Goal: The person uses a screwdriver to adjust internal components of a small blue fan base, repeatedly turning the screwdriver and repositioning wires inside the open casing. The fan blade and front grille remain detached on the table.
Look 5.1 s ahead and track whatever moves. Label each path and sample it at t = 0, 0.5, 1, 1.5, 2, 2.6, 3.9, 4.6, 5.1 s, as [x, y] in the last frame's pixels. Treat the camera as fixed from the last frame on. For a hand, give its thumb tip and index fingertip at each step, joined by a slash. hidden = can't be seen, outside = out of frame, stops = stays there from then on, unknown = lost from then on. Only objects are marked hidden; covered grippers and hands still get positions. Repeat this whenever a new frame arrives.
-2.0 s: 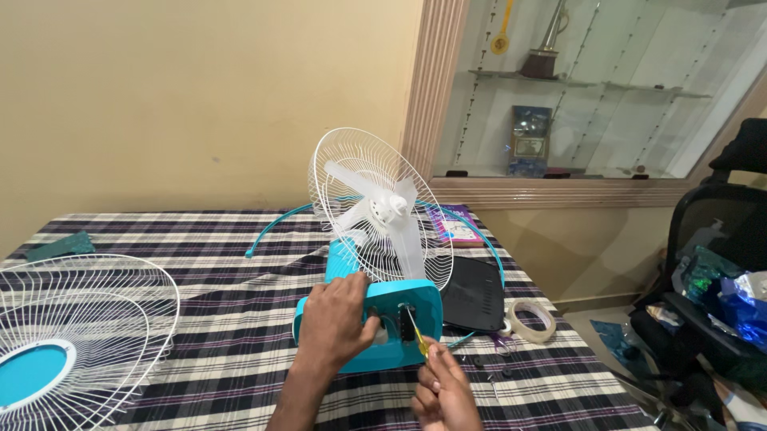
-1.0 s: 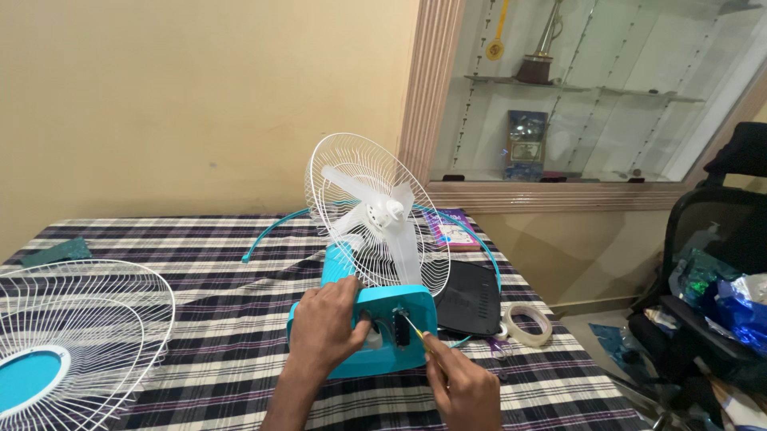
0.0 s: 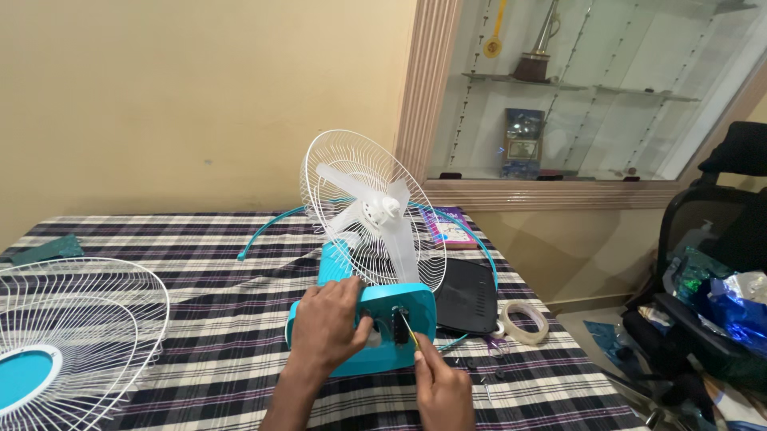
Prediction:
yellow-handled screwdriver: [415, 341] [422, 344] [437, 346] [423, 341] [417, 342] [419, 350] [425, 338] stops
left hand: [367, 319]/[358, 291] [379, 318]/[355, 295] [407, 332]/[365, 288] [403, 325]/[365, 293] [404, 327]/[368, 292] [398, 324]/[366, 289] [390, 327]/[367, 280] stops
right hand: [421, 355]/[421, 335] [438, 350]/[411, 343] [438, 353]/[437, 334] [430, 360]/[429, 333] [423, 357]/[421, 335] [430, 353]/[405, 348] [428, 355]/[432, 338] [426, 352]/[431, 338] [424, 349]/[429, 346]

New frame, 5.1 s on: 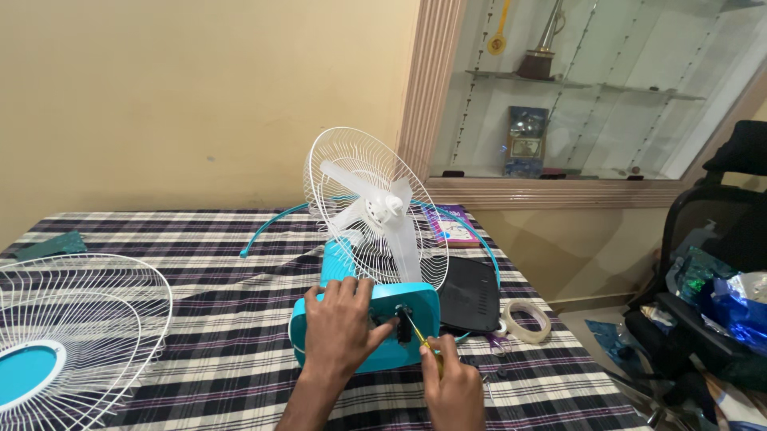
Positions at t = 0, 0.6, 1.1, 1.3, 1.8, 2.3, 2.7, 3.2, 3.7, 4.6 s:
right hand: [426, 348]/[431, 345] [438, 347]/[420, 352] [431, 352]/[437, 336] [427, 354]/[432, 335] [431, 351]/[435, 329] [425, 346]/[430, 335] [425, 343]/[420, 348] [446, 337]/[436, 345] [427, 351]/[431, 331] [422, 353]/[420, 323]

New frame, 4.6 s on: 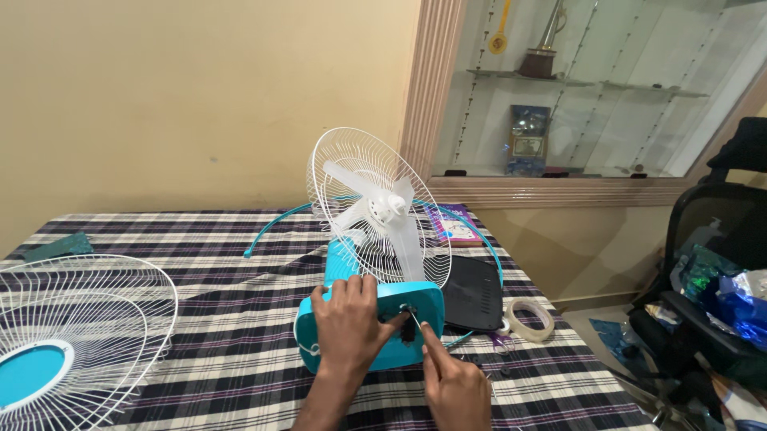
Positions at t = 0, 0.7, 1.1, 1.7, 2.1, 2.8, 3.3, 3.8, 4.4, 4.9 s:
yellow-handled screwdriver: [424, 332] [431, 341] [451, 332] [429, 330] [430, 326] [430, 337] [437, 338] [437, 336] [432, 335] [424, 326]
right hand: [426, 354]/[424, 323] [443, 345]/[420, 331] [454, 339]/[445, 327] [437, 352]/[433, 321] [440, 352]/[433, 319] [439, 343]/[423, 336] [445, 338]/[428, 335] [442, 341]/[436, 326] [439, 339]/[433, 326] [422, 345]/[424, 320]

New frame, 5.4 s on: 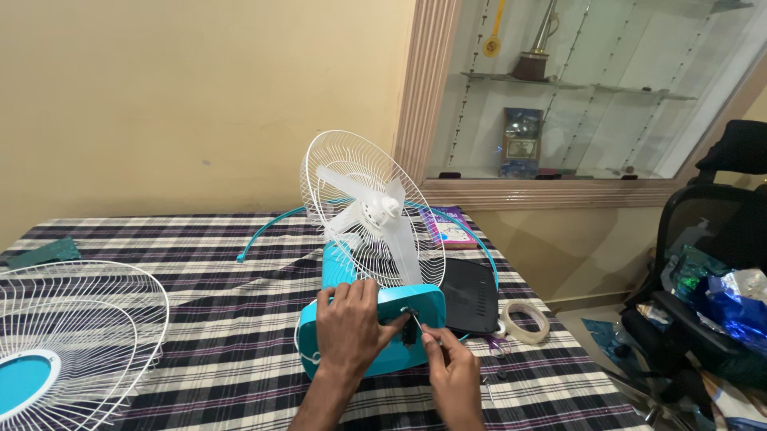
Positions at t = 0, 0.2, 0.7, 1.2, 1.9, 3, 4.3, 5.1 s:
yellow-handled screwdriver: [424, 334] [427, 339] [438, 342] [432, 345] [427, 339] [424, 338] [433, 340] [428, 335]

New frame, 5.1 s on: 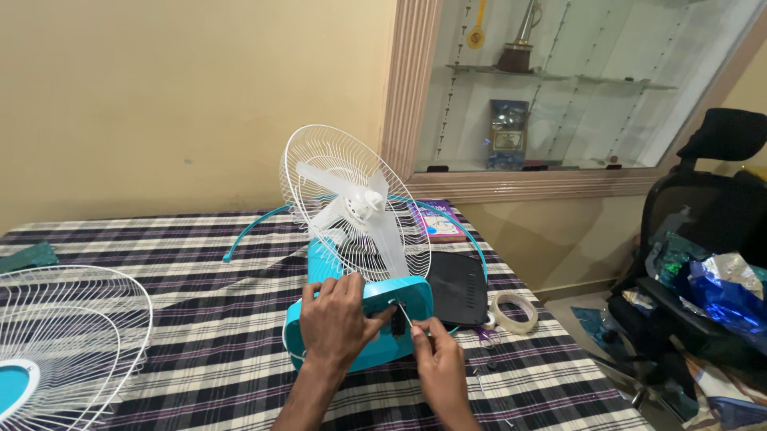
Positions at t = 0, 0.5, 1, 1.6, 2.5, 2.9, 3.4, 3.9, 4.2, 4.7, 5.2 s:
yellow-handled screwdriver: [413, 328] [411, 334] [413, 337] [425, 340] [422, 371] [425, 372] [425, 370] [413, 363] [406, 363] [425, 370] [428, 366]
left hand: [393, 310]/[358, 293] [391, 310]/[358, 295] [392, 314]/[358, 290] [392, 313]/[357, 287] [392, 343]/[364, 304] [385, 342]/[364, 305] [381, 339]/[359, 306] [388, 322]/[379, 273] [385, 315]/[371, 283] stops
right hand: [414, 325]/[408, 327] [420, 328]/[409, 333] [423, 326]/[406, 330] [421, 344]/[421, 347] [417, 375]/[417, 362] [419, 374]/[418, 362] [420, 372]/[417, 358] [414, 369]/[416, 352] [410, 370]/[409, 366] [429, 360]/[418, 366] [421, 365]/[423, 353]

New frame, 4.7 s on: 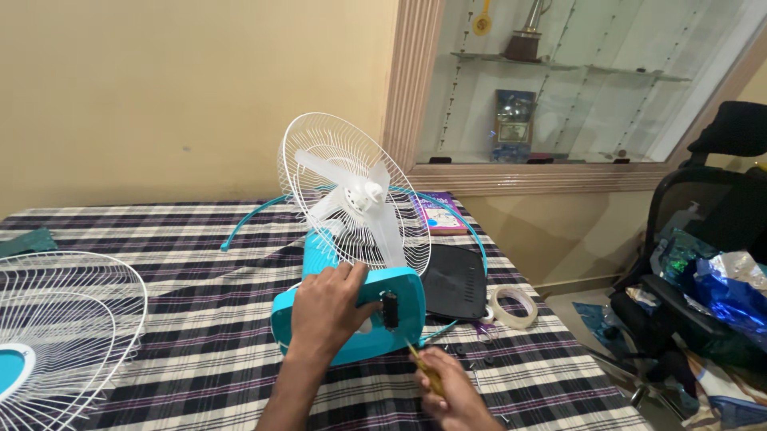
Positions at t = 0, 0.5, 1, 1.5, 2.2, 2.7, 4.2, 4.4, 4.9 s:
yellow-handled screwdriver: [421, 364] [424, 361] [416, 357] [405, 358] [414, 359] stops
right hand: [425, 354]/[414, 360] [416, 359]/[419, 347] [414, 363]/[415, 348] [416, 358]/[407, 361] [415, 368]/[416, 354] [415, 363]/[415, 353] [415, 362]/[414, 342] stops

